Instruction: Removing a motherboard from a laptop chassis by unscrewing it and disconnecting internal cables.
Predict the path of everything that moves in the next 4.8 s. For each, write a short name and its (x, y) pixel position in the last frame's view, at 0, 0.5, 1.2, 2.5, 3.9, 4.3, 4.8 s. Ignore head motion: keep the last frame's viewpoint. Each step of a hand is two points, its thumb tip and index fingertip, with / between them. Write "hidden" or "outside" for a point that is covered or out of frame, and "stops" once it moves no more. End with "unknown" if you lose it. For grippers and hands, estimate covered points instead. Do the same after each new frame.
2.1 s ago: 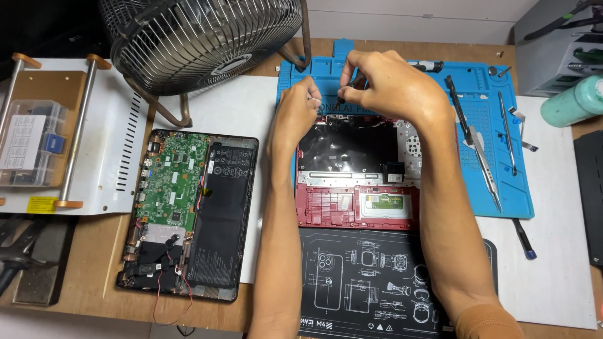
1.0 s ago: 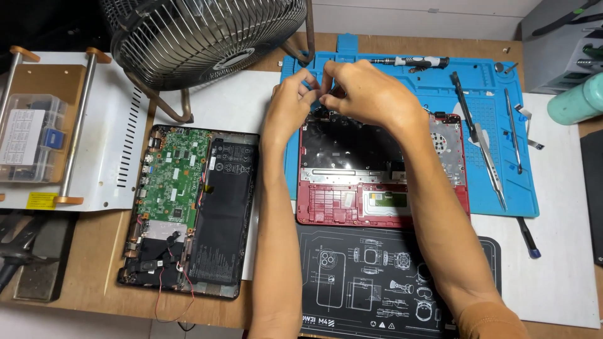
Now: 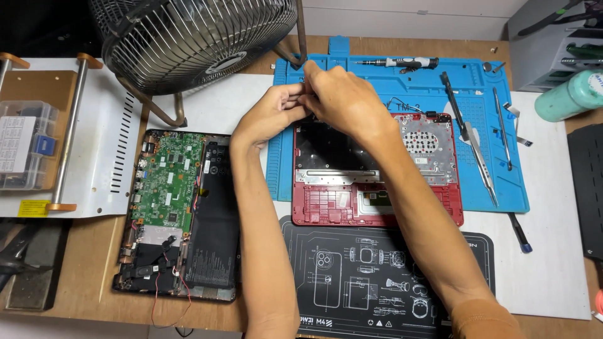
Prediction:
left hand: (312, 110)/(322, 101) (315, 116)/(323, 95) (307, 114)/(311, 100) (299, 108)/(309, 104) stops

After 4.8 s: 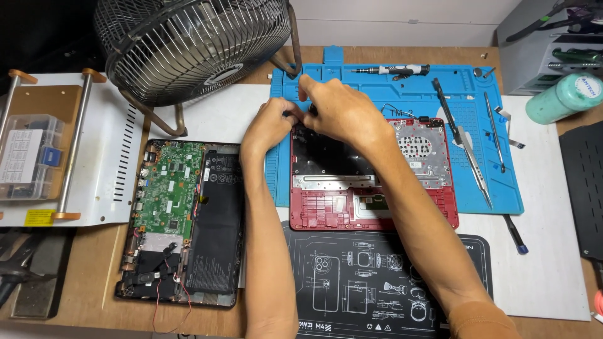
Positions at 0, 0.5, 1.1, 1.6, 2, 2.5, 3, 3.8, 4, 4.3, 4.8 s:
black screwdriver with silver cap: (312, 110) (313, 107) (314, 108) (314, 106) (316, 109) (338, 94) (325, 101) (322, 102) (322, 103) (320, 104) (316, 106)
left hand: (295, 119)/(304, 112) (295, 118)/(306, 115) (295, 120)/(304, 117) (301, 127)/(306, 118) (308, 129)/(307, 120) (302, 127)/(307, 122) (302, 120)/(304, 115) (305, 119)/(302, 118) stops
right hand: (306, 116)/(305, 99) (307, 114)/(307, 97) (307, 116)/(306, 99) (309, 116)/(305, 98) (311, 116)/(304, 100) (331, 103)/(325, 92) (320, 110)/(308, 85) (318, 113)/(306, 86) (318, 113)/(306, 86) (310, 110)/(303, 93) (310, 115)/(306, 100)

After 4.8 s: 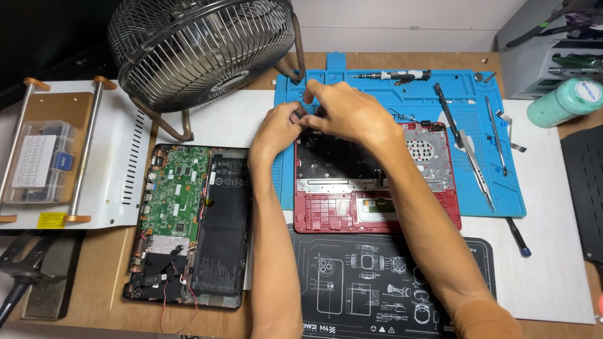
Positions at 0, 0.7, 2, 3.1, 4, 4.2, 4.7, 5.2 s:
black screwdriver with silver cap: (320, 111) (321, 113) (350, 92) hidden hidden hidden hidden hidden
left hand: (311, 125)/(308, 123) (304, 123)/(306, 127) (302, 97)/(305, 95) (305, 107)/(302, 108) (303, 107)/(304, 101) (301, 108)/(304, 102) (292, 116)/(294, 116) (295, 105)/(302, 103)
right hand: (315, 121)/(311, 106) (312, 118)/(312, 106) (335, 100)/(334, 89) (304, 125)/(290, 105) (308, 124)/(296, 107) (307, 124)/(295, 107) (298, 125)/(288, 108) (300, 123)/(293, 107)

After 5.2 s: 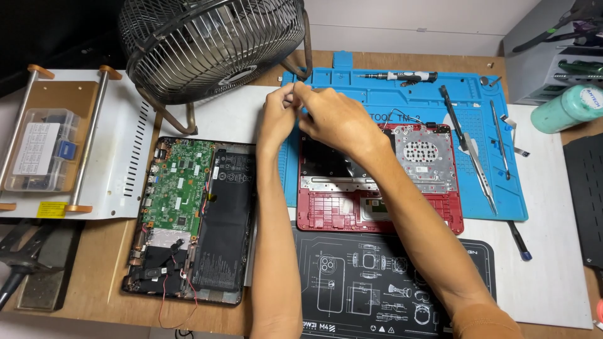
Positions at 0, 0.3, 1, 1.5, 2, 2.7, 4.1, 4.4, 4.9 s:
left hand: (301, 101)/(308, 100) (292, 85)/(303, 85) (283, 73)/(304, 82) (287, 73)/(305, 84) (290, 74)/(306, 85) stops

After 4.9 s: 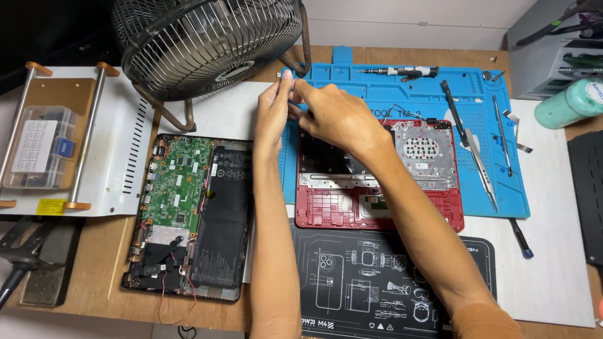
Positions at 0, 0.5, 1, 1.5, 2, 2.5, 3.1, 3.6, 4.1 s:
black screwdriver with silver cap: hidden hidden hidden hidden hidden (337, 81) (339, 82) (347, 78) (350, 77)
left hand: (290, 72)/(305, 84) (289, 73)/(304, 86) (289, 72)/(304, 86) (289, 73)/(305, 85) (289, 73)/(304, 82) (308, 97)/(314, 92) (309, 92)/(310, 96) (302, 87)/(304, 91) (303, 88)/(308, 91)
right hand: (305, 113)/(299, 98) (303, 115)/(298, 99) (305, 115)/(298, 93) (306, 116)/(299, 95) (313, 112)/(303, 89) (325, 81)/(327, 69) (329, 82)/(329, 69) (337, 78)/(339, 68) (341, 77)/(342, 69)

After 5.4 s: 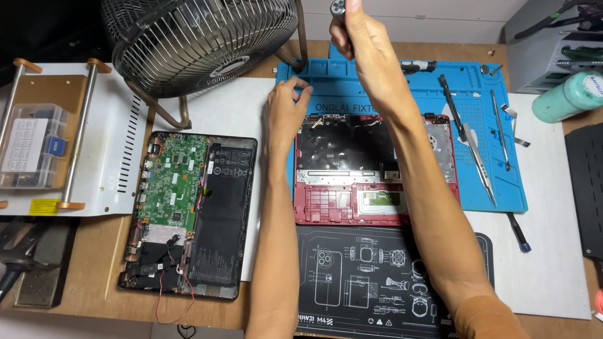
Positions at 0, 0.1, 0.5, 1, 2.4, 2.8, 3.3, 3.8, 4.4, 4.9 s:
black screwdriver with silver cap: (342, 21) (344, 18) (351, 6) (340, 19) (391, 173) (383, 175) (384, 177) (415, 169) (485, 225) (524, 232)
left hand: (310, 88)/(309, 90) (310, 87)/(309, 90) (310, 87)/(309, 91) (311, 88)/(309, 91) (317, 93)/(311, 91) (317, 94)/(311, 91) (319, 97)/(313, 92) (316, 109)/(313, 102) (321, 237)/(310, 214) (329, 228)/(316, 207)
right hand: (354, 2)/(349, 52) (349, 6)/(347, 45) (362, 3)/(356, 41) (353, 5)/(356, 43) (375, 184)/(378, 167) (368, 186)/(369, 171) (367, 186)/(374, 173) (408, 184)/(403, 180) (455, 226)/(474, 236) (489, 229)/(502, 240)

